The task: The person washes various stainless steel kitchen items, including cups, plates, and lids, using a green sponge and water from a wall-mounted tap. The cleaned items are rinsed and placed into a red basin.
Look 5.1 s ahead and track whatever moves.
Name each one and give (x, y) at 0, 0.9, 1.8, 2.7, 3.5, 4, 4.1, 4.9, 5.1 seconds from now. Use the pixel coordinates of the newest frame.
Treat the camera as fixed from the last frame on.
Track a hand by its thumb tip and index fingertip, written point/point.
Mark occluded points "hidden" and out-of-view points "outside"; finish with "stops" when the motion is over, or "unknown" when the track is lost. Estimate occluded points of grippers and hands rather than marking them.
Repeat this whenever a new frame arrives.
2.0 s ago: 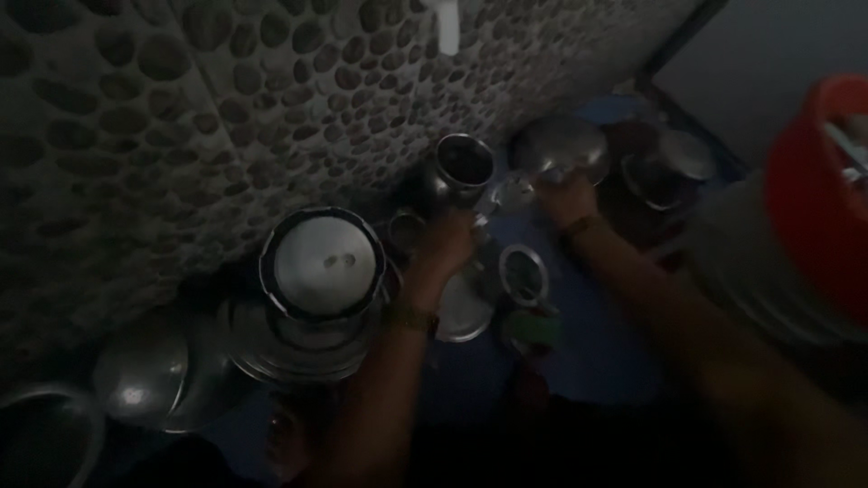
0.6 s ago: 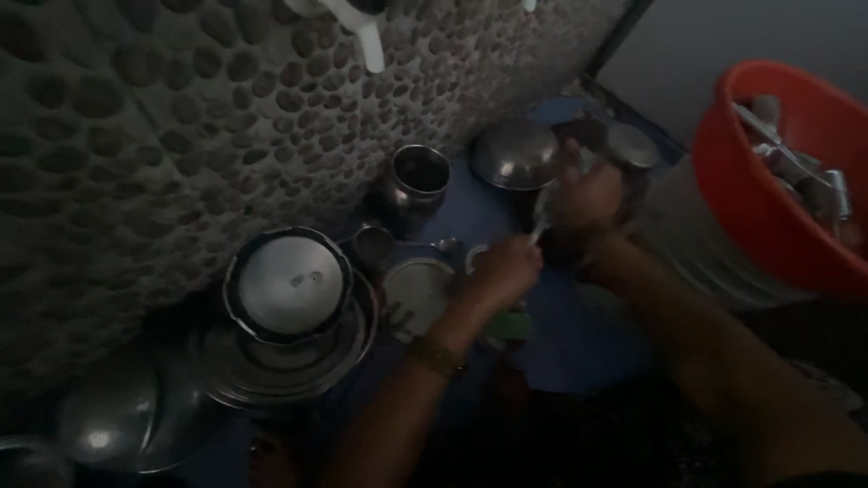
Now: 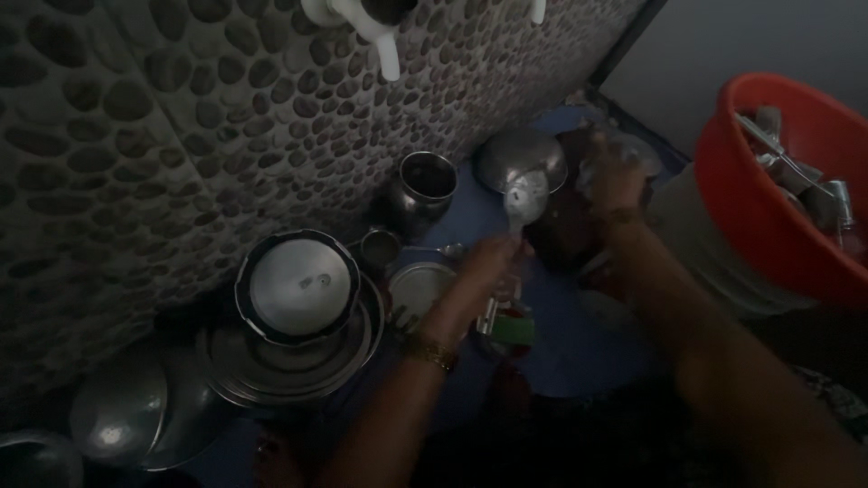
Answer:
large steel serving spoon: (517, 228) (507, 232) (519, 235) (472, 215) (467, 223) (443, 221) (441, 216) (494, 241) (499, 248)
grey-blue scrubber: (594, 165) (529, 189) (575, 178) (502, 198) (497, 228) (478, 240) (481, 237) (504, 211) (505, 228)
left hand: (514, 239)/(527, 257) (499, 245)/(495, 253) (504, 257)/(505, 261) (470, 200)/(482, 199) (446, 200)/(450, 201) (372, 183)/(386, 187) (382, 186)/(395, 188) (492, 265)/(499, 262) (502, 268)/(503, 271)
right hand: (586, 182)/(593, 167) (520, 198)/(525, 181) (545, 199)/(549, 175) (500, 187)/(521, 206) (479, 210)/(492, 220) (468, 248)/(474, 232) (472, 250)/(466, 232) (483, 210)/(493, 211) (492, 215)/(499, 213)

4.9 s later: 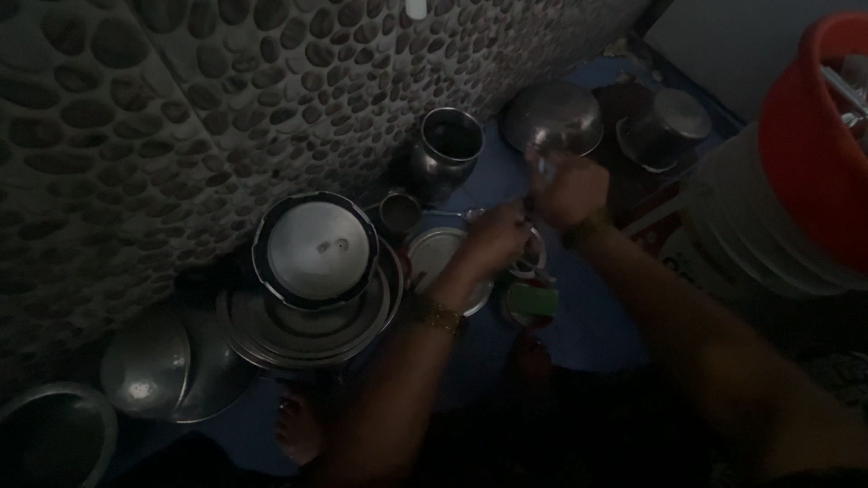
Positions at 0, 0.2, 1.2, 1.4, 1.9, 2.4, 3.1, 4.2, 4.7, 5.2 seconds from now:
slender steel spoon: (454, 214) (454, 214) (454, 214) (454, 214) (454, 214) (478, 207) (533, 191) (567, 170) (573, 132) (447, 179)
grey-blue scrubber: (544, 168) (543, 187) (531, 213) (515, 187) hidden hidden (552, 172) (579, 156) (584, 145) (499, 202)
left hand: (528, 227)/(535, 224) (539, 231)/(539, 233) (509, 257)/(513, 263) (488, 255)/(487, 258) (455, 238)/(459, 225) (455, 227)/(451, 220) (534, 189)/(523, 201) (575, 207)/(570, 216) (564, 210)/(553, 212) (431, 147)/(447, 146)
right hand: (521, 166)/(532, 168) (531, 172)/(538, 171) (542, 238)/(530, 209) (521, 217)/(514, 190) (477, 228)/(473, 212) (474, 223)/(472, 213) (558, 179)/(554, 168) (581, 169)/(586, 159) (552, 204)/(581, 147) (496, 211)/(499, 221)

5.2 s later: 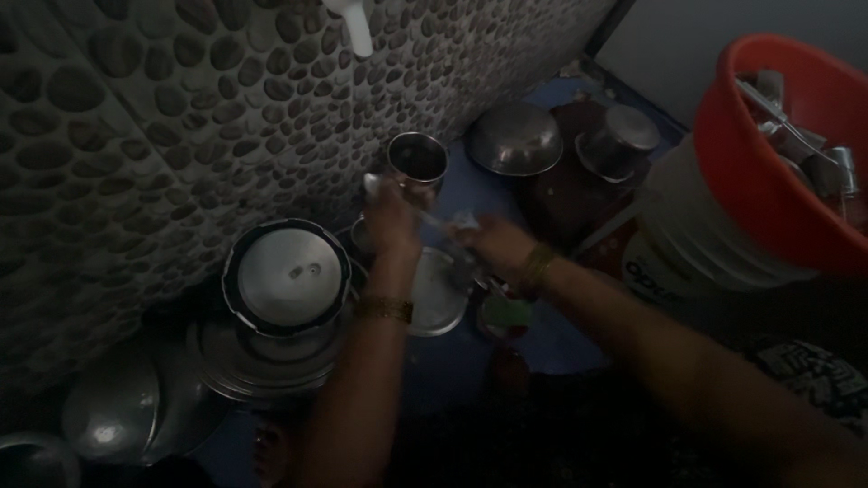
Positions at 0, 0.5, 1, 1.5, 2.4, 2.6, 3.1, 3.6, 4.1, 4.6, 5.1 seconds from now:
small rounded steel cup: (364, 236) (364, 236) (364, 236) (368, 228) (390, 206) (392, 202) (419, 216) (437, 224) (416, 217) (436, 243) (423, 221)
grey-blue scrubber: (462, 225) hidden hidden hidden (460, 196) (469, 173) hidden hidden hidden hidden hidden
left hand: (392, 177)/(409, 174) (426, 234)/(441, 241) (369, 235)/(387, 239) (384, 221)/(389, 231) (376, 187)/(378, 180) (361, 198)/(375, 180) (400, 186)/(409, 182) (404, 194)/(422, 190) (391, 185)/(411, 188) (398, 202)/(413, 199) (392, 204)/(413, 198)
right hand: (460, 235)/(465, 243) (515, 256)/(529, 256) (403, 248)/(406, 247) (421, 262)/(419, 253) (457, 228)/(440, 202) (441, 191)/(462, 156) (431, 275)/(425, 258) (430, 265)/(431, 253) (441, 268)/(429, 252) (442, 265)/(433, 255) (438, 265)/(438, 256)

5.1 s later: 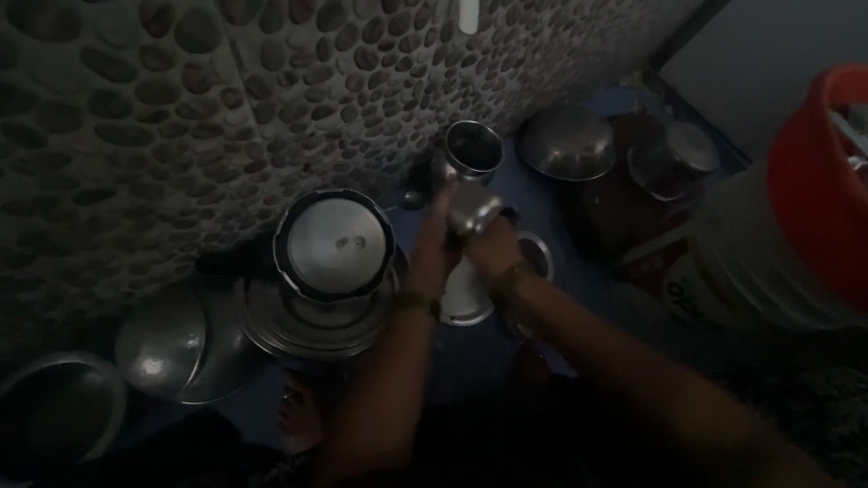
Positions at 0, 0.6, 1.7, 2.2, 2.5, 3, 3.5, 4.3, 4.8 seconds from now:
small rounded steel cup: (476, 213) (493, 218) hidden (504, 211) (519, 225) (543, 245) hidden hidden hidden
round steel water pot: (468, 155) (468, 155) (468, 155) (468, 155) (468, 155) (468, 155) (468, 155) (468, 171) (474, 182)
grey-blue scrubber: hidden (527, 179) (532, 207) (549, 193) (557, 185) (572, 228) (501, 204) hidden hidden
left hand: (448, 192)/(467, 189) (460, 196)/(471, 184) (474, 169)/(491, 174) (491, 178)/(510, 195) (516, 199)/(518, 200) (545, 260)/(542, 262) (501, 203)/(504, 221) (448, 186)/(436, 185) (457, 200)/(445, 193)
right hand: (479, 259)/(480, 251) (524, 181)/(518, 181) (492, 237)/(499, 189) (499, 236)/(514, 200) (535, 190)/(542, 194) (550, 243)/(571, 234) (496, 218)/(504, 213) (459, 202)/(457, 202) (454, 219)/(458, 214)

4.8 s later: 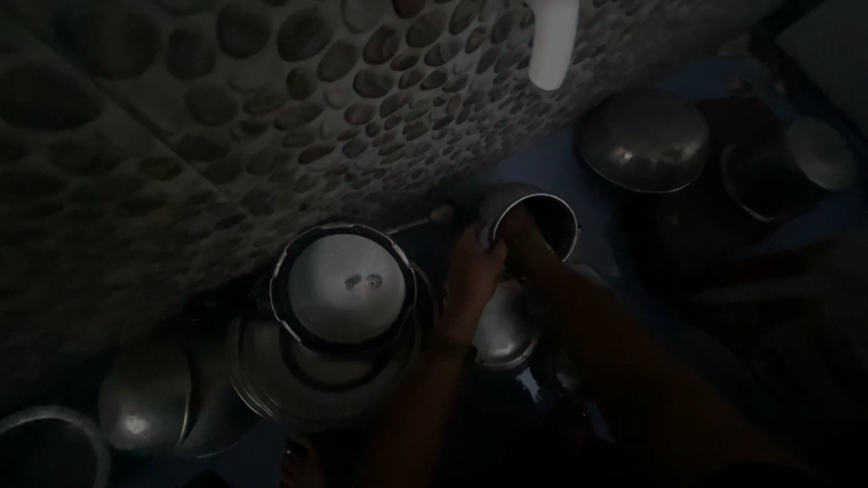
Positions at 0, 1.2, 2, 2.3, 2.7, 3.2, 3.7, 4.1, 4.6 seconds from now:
steel tumbler: hidden (546, 151) (477, 265) hidden hidden hidden (552, 316) (558, 309) (575, 337)
round steel water pot: (526, 225) hidden (548, 273) stops
left hand: (501, 239)/(487, 222) (504, 172)/(514, 171) (440, 255)/(445, 243) (502, 262)/(531, 265) (552, 283)/(563, 298) (533, 279)/(535, 289) (541, 281)/(549, 290) (527, 266)/(548, 279) (545, 271)/(557, 279)
right hand: (496, 239)/(500, 231) (566, 204)/(576, 174) (619, 285)/(617, 276) (549, 381)/(558, 334) (559, 359)/(585, 309) (537, 368)/(555, 307) (536, 392)/(541, 341) (565, 301)/(567, 273) (602, 292)/(597, 254)

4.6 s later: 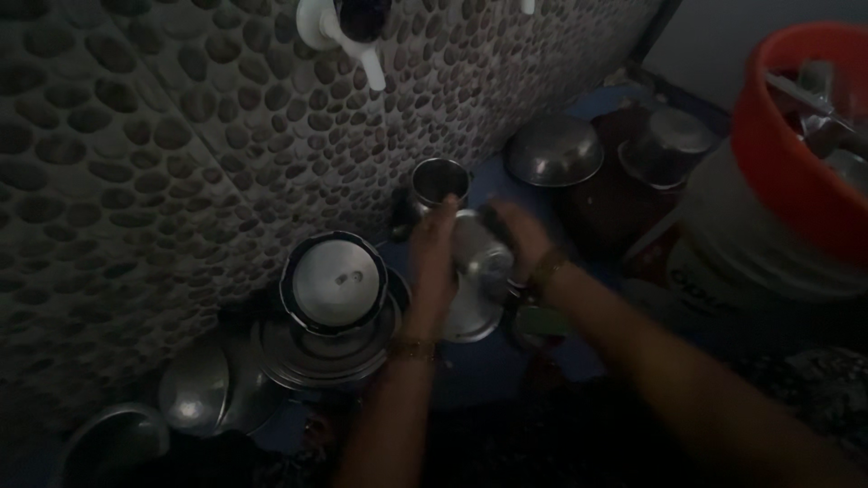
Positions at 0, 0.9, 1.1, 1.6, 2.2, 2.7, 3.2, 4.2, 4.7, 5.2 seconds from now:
steel tumbler: (480, 248) (443, 258) (445, 255) (453, 279) (446, 262) (444, 272) (431, 266) (399, 225) (389, 203) (393, 189)
black tap knob: (362, 16) (362, 16) (362, 16) (362, 16) (362, 16) (362, 16) (362, 16) (362, 16) outside outside
left hand: (441, 205)/(458, 214) (429, 231)/(441, 228) (421, 229)/(437, 231) (438, 241)/(448, 245) (431, 242)/(436, 232) (426, 237)/(437, 236) (405, 254)/(415, 256) (376, 214)/(387, 206) (383, 184)/(393, 181) (386, 178)/(389, 178)
right hand: (489, 214)/(485, 195) (439, 289)/(439, 278) (439, 291)/(437, 283) (447, 308)/(445, 298) (440, 287)/(442, 277) (443, 303)/(430, 280) (443, 303)/(436, 291) (431, 125)/(436, 98) (358, 23)/outside (394, 188)/(396, 183)

